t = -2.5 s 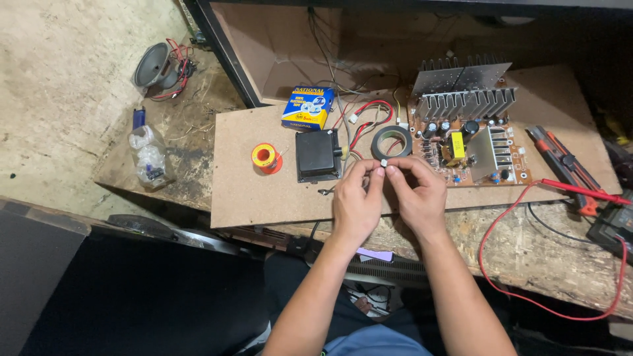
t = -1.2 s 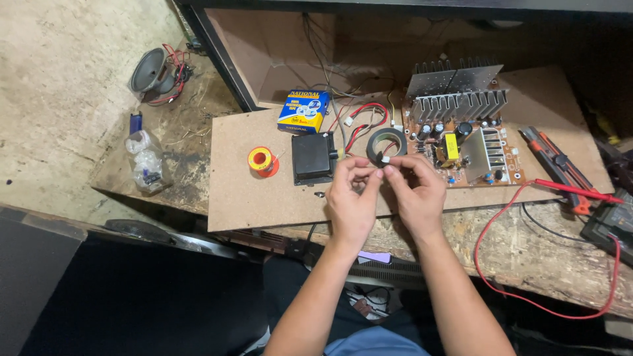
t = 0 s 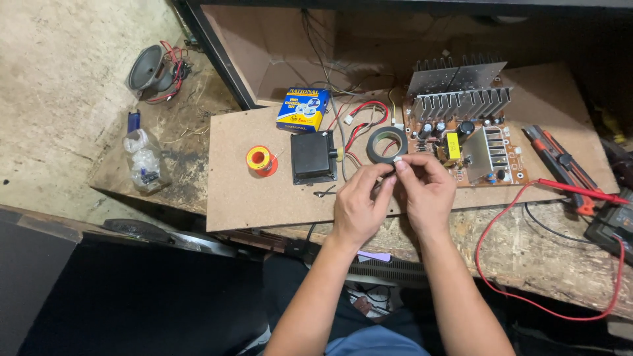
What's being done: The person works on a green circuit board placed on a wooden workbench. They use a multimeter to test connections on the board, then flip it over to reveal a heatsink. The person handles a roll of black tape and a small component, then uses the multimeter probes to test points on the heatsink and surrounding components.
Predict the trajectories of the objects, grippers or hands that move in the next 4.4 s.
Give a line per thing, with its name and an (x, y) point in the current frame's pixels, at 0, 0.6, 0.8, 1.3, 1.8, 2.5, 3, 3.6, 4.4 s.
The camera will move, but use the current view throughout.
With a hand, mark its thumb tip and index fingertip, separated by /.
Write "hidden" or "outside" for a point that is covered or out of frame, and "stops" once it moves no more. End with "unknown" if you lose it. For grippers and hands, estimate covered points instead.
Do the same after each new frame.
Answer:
wire with small white connector: (398, 160) (392, 163) (388, 168) (385, 160) (384, 159) (386, 156) (389, 157) (397, 158) (379, 161)
left hand: (392, 177)/(392, 170) (384, 176)/(390, 169) (381, 172)/(378, 162) (381, 168)/(385, 166) (382, 165)/(385, 166) (381, 168)/(378, 163) (383, 169)/(382, 164) (388, 171)/(391, 161) (373, 169)/(374, 164)
right hand: (401, 162)/(402, 160) (397, 165)/(398, 161) (399, 162)/(394, 161) (396, 162)/(392, 165) (396, 162)/(393, 165) (397, 161)/(397, 160) (392, 164)/(386, 164) (397, 164)/(394, 161) (391, 172)/(385, 160)

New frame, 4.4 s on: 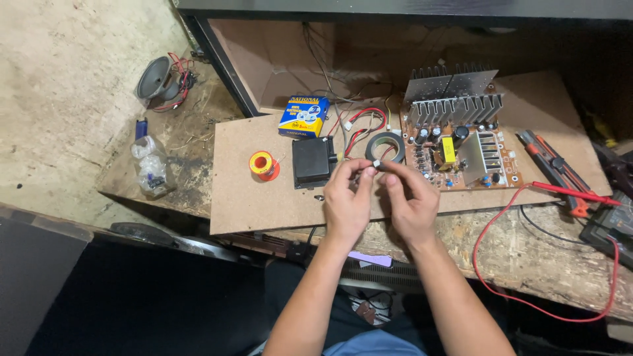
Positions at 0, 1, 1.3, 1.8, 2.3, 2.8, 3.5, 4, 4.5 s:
wire with small white connector: (376, 163) (374, 180) (373, 179) (383, 175) (391, 171) (388, 173) (332, 160) (341, 162) (334, 162)
roll of black tape: (385, 150) (385, 150) (385, 150) (385, 150) (385, 150) (385, 150) (366, 154) (565, 128) (563, 136)
circuit board with heatsinks: (457, 137) (457, 137) (457, 137) (457, 137) (457, 137) (457, 137) (457, 137) (457, 137) (466, 169)
left hand: (370, 171)/(371, 166) (371, 180)/(375, 183) (372, 179)/(373, 183) (380, 180)/(382, 179) (377, 176)/(384, 172) (381, 176)/(384, 175) (324, 173)/(328, 172) (333, 175)/(334, 173) (325, 173)/(328, 173)
right hand: (387, 174)/(381, 162) (377, 178)/(373, 172) (376, 180)/(372, 174) (386, 174)/(383, 170) (397, 171)/(392, 162) (393, 172)/(389, 166) (374, 175)/(374, 163) (512, 142)/(531, 123) (500, 165)/(512, 138)

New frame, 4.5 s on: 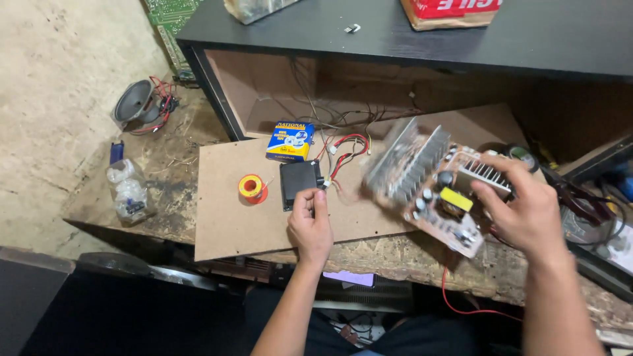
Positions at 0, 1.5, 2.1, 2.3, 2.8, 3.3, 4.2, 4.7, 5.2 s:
wire with small white connector: (326, 183) (353, 191) (368, 203) (366, 187) (373, 186) (380, 199) hidden hidden hidden
circuit board with heatsinks: (445, 188) (409, 172) (416, 170) stops
left hand: (319, 194)/(321, 194) (345, 199)/(345, 195) (368, 210)/(359, 192) (363, 195)/(361, 196) (372, 194)/(368, 185) (371, 203)/(374, 201) (368, 197)/(381, 198) (376, 198)/(382, 199) (375, 198)/(379, 198)
right hand: (476, 184)/(484, 161) (444, 210)/(439, 186) (458, 212)/(470, 189) (463, 211)/(474, 189) (467, 213)/(477, 189) (463, 213)/(474, 191) stops

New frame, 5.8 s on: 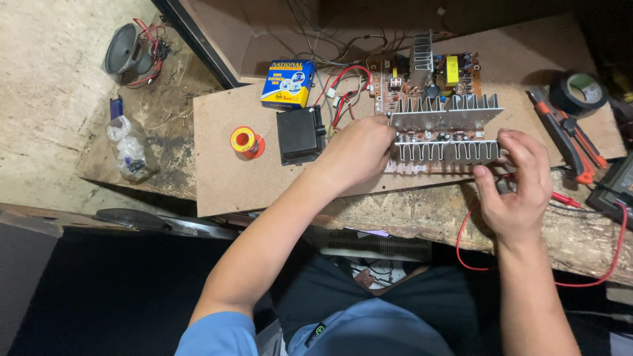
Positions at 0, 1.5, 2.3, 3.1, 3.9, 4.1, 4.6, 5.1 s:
red multimeter probe: (556, 197) (556, 197) (556, 197) (469, 244) (370, 211) (366, 197) (380, 199) (384, 195)
black multimeter probe: hidden hidden hidden hidden outside outside (495, 212) (433, 188)
left hand: (377, 149)/(385, 149) (392, 149)/(384, 151) (388, 153)/(382, 153) (419, 204)/(435, 194) (373, 219)/(375, 206) (375, 205)/(374, 190) (388, 207)/(390, 190) (390, 202)/(393, 183)
right hand: (481, 164)/(503, 138) (524, 154)/(522, 137) (543, 155)/(541, 140) (507, 246)/(502, 234) outside outside (524, 240)/(509, 219) (432, 192)/(424, 180)

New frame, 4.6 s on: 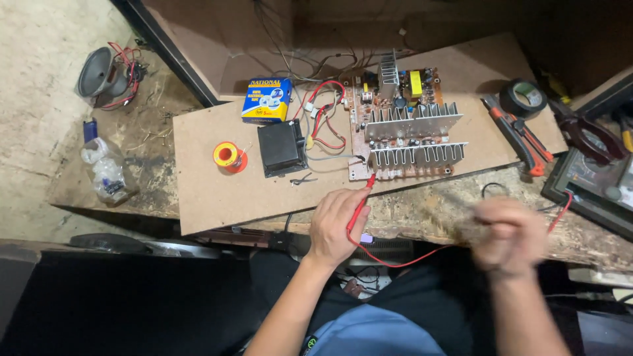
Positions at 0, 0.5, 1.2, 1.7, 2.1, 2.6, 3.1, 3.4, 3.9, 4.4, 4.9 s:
red multimeter probe: (361, 203) (366, 195) (374, 196) (374, 193) (370, 194) (372, 195) (375, 201) (384, 194) stops
black multimeter probe: (465, 206) (408, 187) (417, 185) (420, 187) (411, 189) (410, 188) (433, 190) (426, 189) stops
left hand: (369, 207)/(370, 191) (371, 202)/(372, 184) (375, 204)/(376, 188) (377, 205)/(378, 186) (377, 205)/(376, 185) (375, 205)/(378, 184) (381, 210)/(384, 192) (388, 204)/(392, 184) stops
right hand: (491, 227)/(478, 211) (408, 190)/(400, 180) (416, 188)/(411, 175) (420, 191)/(410, 178) (401, 194)/(398, 184) (401, 197)/(399, 184) (425, 186)/(423, 176) (419, 184)/(416, 176) (417, 184)/(414, 176) (415, 183)/(412, 173) (418, 185)/(419, 176)

